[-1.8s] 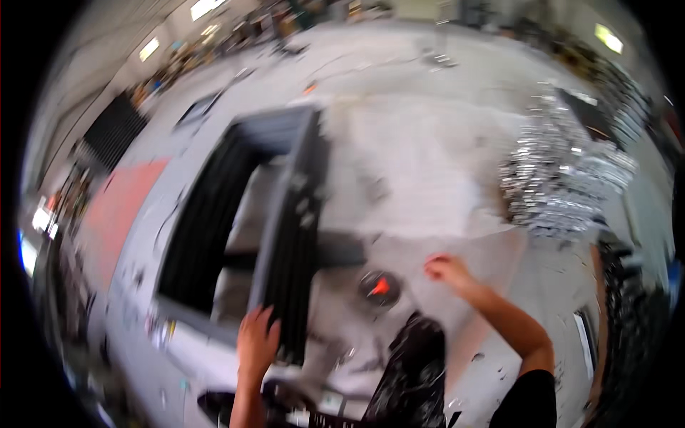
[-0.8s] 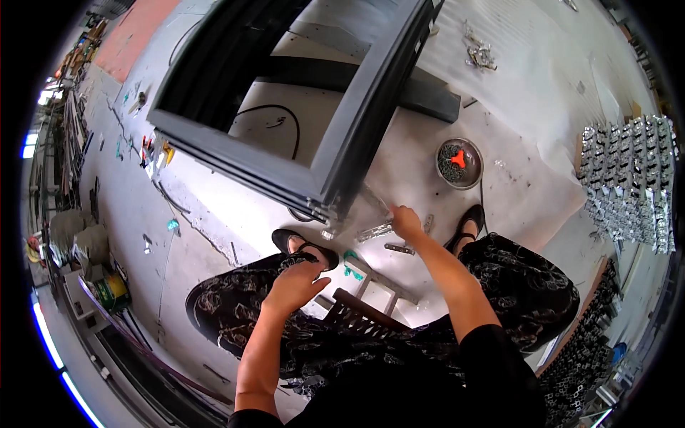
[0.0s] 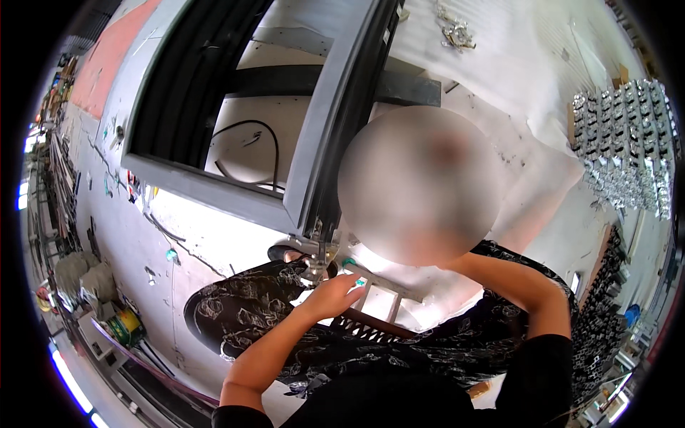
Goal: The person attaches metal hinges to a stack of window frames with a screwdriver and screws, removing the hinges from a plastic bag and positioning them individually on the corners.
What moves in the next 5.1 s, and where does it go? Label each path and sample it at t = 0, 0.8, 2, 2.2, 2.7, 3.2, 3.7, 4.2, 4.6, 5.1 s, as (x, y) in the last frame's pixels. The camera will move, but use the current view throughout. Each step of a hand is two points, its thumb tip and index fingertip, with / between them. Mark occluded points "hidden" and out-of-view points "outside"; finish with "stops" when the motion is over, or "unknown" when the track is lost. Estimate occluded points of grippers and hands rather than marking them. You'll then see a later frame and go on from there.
clear plastic bag: hidden (393, 312) (381, 323) (383, 320) (385, 317) (386, 333) (378, 337) (386, 341) (393, 331) (385, 342)
steel window hinge: hidden (396, 317) (383, 325) (384, 322) (386, 319) (387, 333) (379, 336) (386, 341) (393, 331) (389, 347)
steel window hinge: hidden (392, 320) (380, 327) (381, 323) (383, 321) (383, 334) (375, 338) (383, 343) (390, 333) (380, 351)
left hand: (362, 289)/(358, 274) (373, 298)/(378, 289) (357, 313)/(367, 310) (364, 309)/(371, 307) (361, 292)/(370, 289) (350, 306)/(359, 284) (338, 313)/(355, 308) (352, 307)/(366, 309) (361, 307)/(387, 294) (388, 332)/(386, 317)
right hand: (395, 256)/(397, 250) (403, 331)/(417, 316) (397, 333)/(408, 320) (396, 331)/(403, 307) (379, 331)/(388, 315) (379, 347)/(379, 337) (381, 358)/(381, 348) (396, 368)/(395, 363) (396, 350)/(393, 343) (412, 332)/(415, 313)

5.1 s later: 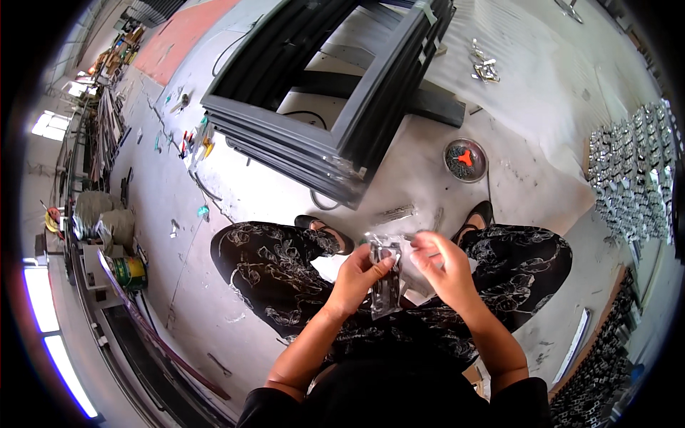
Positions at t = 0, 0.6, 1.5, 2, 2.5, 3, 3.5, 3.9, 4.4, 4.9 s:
clear plastic bag: (386, 270) (365, 274) (358, 268) (349, 280) (347, 297) (353, 265) (331, 251) (339, 245) (362, 276) (370, 254)
steel window hinge: (389, 276) (347, 285) (331, 274) (336, 284) (391, 225) (386, 246) (335, 269) (334, 277) (366, 303) (374, 287)
steel window hinge: (380, 278) (359, 279) (354, 268) (346, 301) (349, 314) (342, 287) (322, 263) (333, 258) (352, 282) (340, 280)
left hand: (391, 260)/(392, 252) (386, 291)/(379, 275) (373, 280)/(358, 270) (341, 264)/(370, 272) (347, 279)/(367, 290) (363, 284)/(368, 253) (335, 261)/(340, 259) (349, 253)/(349, 261) (368, 267)/(368, 273) (361, 269)/(358, 276)
right hand: (412, 255)/(417, 241) (367, 248)/(367, 247) (326, 313)/(318, 303) (364, 253)/(369, 255) (420, 212)/(419, 210) (414, 218)/(410, 229) (358, 276)/(367, 253) (358, 283)/(363, 269) (386, 273)/(383, 269) (413, 219)/(409, 223)

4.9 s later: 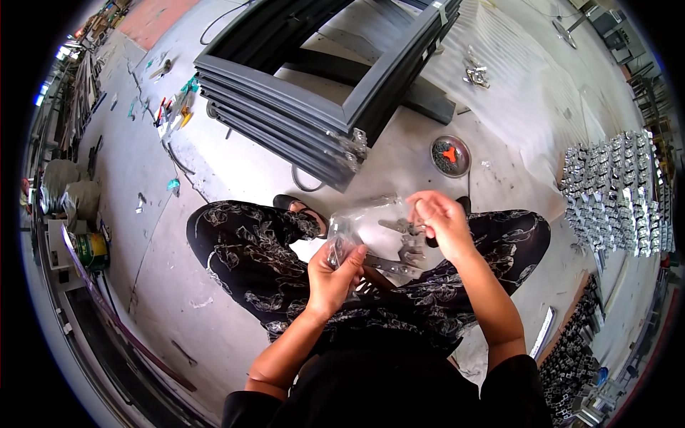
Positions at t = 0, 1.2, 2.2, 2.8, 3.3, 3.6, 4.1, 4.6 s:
clear plastic bag: (371, 233) (331, 227) (339, 227) (356, 237) (344, 235) (348, 238) (275, 221) (349, 275)
steel window hinge: (390, 264) (353, 254) (428, 147) stops
steel window hinge: (339, 260) (324, 248) (342, 235) (359, 238) (369, 227) (344, 231) (258, 196) (365, 244)
left hand: (363, 248)/(358, 256) (335, 239)/(335, 244) (326, 215)/(348, 217) (342, 234)/(357, 235) (305, 222)/(296, 209) (314, 206)/(319, 207) (237, 192)/(243, 186) (352, 216)/(352, 202)
right hand: (417, 202)/(410, 205) (360, 245)/(353, 220) (389, 187)/(388, 192) (373, 241)/(367, 250) (376, 239)/(368, 241) (369, 251)/(361, 240) (414, 253)/(412, 242) (359, 229)/(364, 222)

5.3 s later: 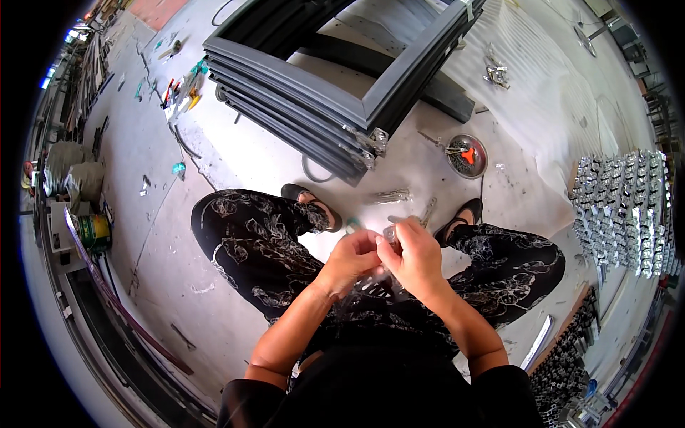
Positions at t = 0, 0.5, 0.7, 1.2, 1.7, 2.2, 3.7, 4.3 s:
clear plastic bag: (369, 287) (391, 278) (389, 278) (399, 276) (399, 268) stops
steel window hinge: (393, 251) (404, 261) (402, 264) (395, 263) (409, 246) (391, 235) (391, 185) (364, 170)
left hand: (386, 252)/(387, 243) (399, 252)/(396, 243) (400, 251)/(394, 241) (394, 252)/(388, 242) (381, 257)/(380, 246) (327, 214)/(329, 210) (331, 198)/(334, 195) (339, 199)/(339, 195)
right hand: (383, 237)/(395, 235) (396, 226)/(403, 230) (399, 225)/(404, 229) (393, 220)/(399, 232) (422, 197)/(420, 212) (391, 254)/(399, 233) (402, 201)/(404, 197) (369, 182)/(369, 177)

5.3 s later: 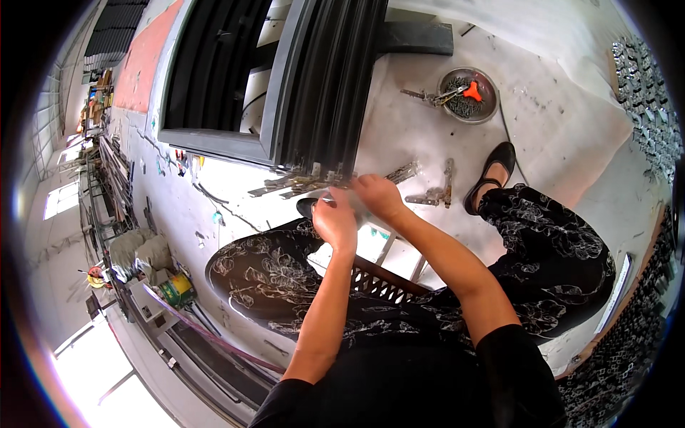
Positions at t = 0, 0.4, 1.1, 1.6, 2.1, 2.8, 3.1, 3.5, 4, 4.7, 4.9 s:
steel window hinge: (326, 187) (328, 186) (326, 185) (327, 188) (321, 192) (306, 190) stops
plastic packet of hinges: (400, 174) (400, 174) (400, 174) (400, 174) (400, 174) (400, 174) (399, 191) (384, 239) (374, 274) (364, 253) (363, 253)
left hand: (332, 188)/(337, 203) (332, 191)/(340, 205) (347, 195)/(346, 205) (341, 214)/(338, 223) (241, 129)/(250, 130) (287, 229)/(301, 228) (347, 226)/(359, 227) (357, 215)/(367, 212) (356, 237)/(365, 223) (336, 233)/(336, 224) (330, 233)/(336, 224)
right hand: (361, 191)/(358, 184) (360, 194)/(357, 186) (364, 196)/(358, 183) (361, 196)/(355, 185) (357, 194)/(351, 187) (402, 181)/(398, 172) (410, 204)/(413, 197) (388, 260)/(402, 253) (380, 274)/(388, 285) (378, 274)/(392, 257) (383, 276)/(392, 255)

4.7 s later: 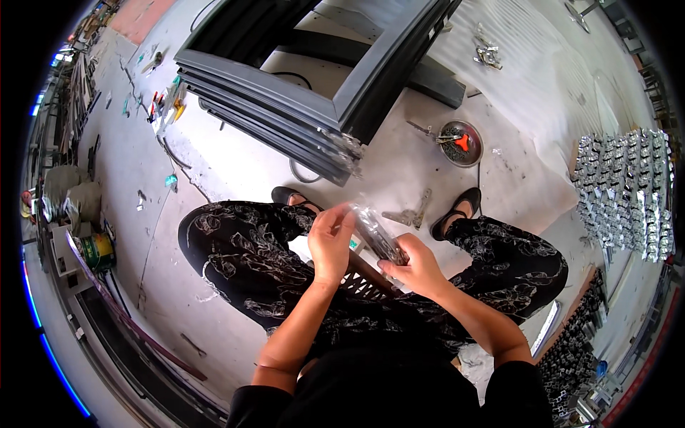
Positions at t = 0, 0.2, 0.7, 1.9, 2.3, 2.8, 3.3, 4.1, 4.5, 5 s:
plastic packet of hinges: (378, 238) (372, 239) (360, 247) (348, 284) (350, 288) (351, 286) (353, 285) (361, 284) (363, 259) (379, 258)
left hand: (351, 215)/(350, 207) (347, 213)/(349, 207) (326, 217)/(332, 220) (357, 256)/(361, 256) (363, 247)/(370, 253) (371, 263)/(370, 250) (374, 255)/(376, 255) (375, 243)/(382, 247) (384, 264)/(377, 246) (387, 266)/(393, 249)
right hand: (380, 262)/(393, 249) (379, 266)/(389, 249) (379, 271)/(384, 254) (365, 260)/(373, 255) (366, 262)/(376, 259) (371, 251)/(375, 246) (377, 260)/(388, 256) (376, 258)/(384, 259) (382, 245)/(394, 248) (393, 235)/(400, 238)

